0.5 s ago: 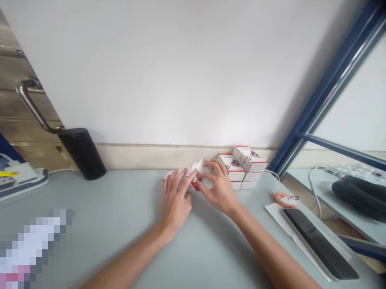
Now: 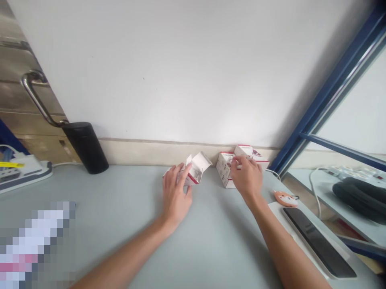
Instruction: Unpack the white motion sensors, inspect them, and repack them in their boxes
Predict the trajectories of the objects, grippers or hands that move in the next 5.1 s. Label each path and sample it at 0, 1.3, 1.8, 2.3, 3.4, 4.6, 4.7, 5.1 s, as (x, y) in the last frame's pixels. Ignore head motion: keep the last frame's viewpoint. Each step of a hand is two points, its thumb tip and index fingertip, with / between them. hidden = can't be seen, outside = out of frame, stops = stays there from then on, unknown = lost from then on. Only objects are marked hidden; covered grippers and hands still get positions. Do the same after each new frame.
white and red cardboard box: (185, 174) (184, 175) (185, 174) (183, 172) (184, 174) (169, 175) stops
white motion sensor: hidden hidden hidden hidden (209, 165) (193, 183) stops
clear plastic bag: hidden hidden hidden hidden (216, 163) (228, 155) (214, 163) hidden
left hand: (186, 184)/(190, 165) (186, 183)/(191, 166) (185, 184)/(192, 167) (186, 182)/(189, 164) (185, 181)/(191, 162) (193, 182)/(199, 177) (190, 181)/(197, 176) (185, 174)/(198, 176)
right hand: (237, 162)/(234, 160) (209, 172)/(205, 166) (239, 163)/(237, 160) (204, 177)/(198, 171) (233, 162)/(227, 158) (234, 168)/(235, 158) (222, 177)/(215, 165) (215, 183)/(206, 175)

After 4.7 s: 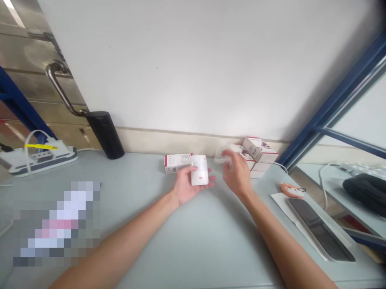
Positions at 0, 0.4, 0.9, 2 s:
left hand: (200, 168)/(206, 164) (195, 161)/(207, 164) (203, 162)/(212, 166) (202, 168)/(210, 168)
right hand: (230, 166)/(223, 154) (223, 171)/(214, 163) (213, 166)/(211, 161) (211, 165)/(211, 157)

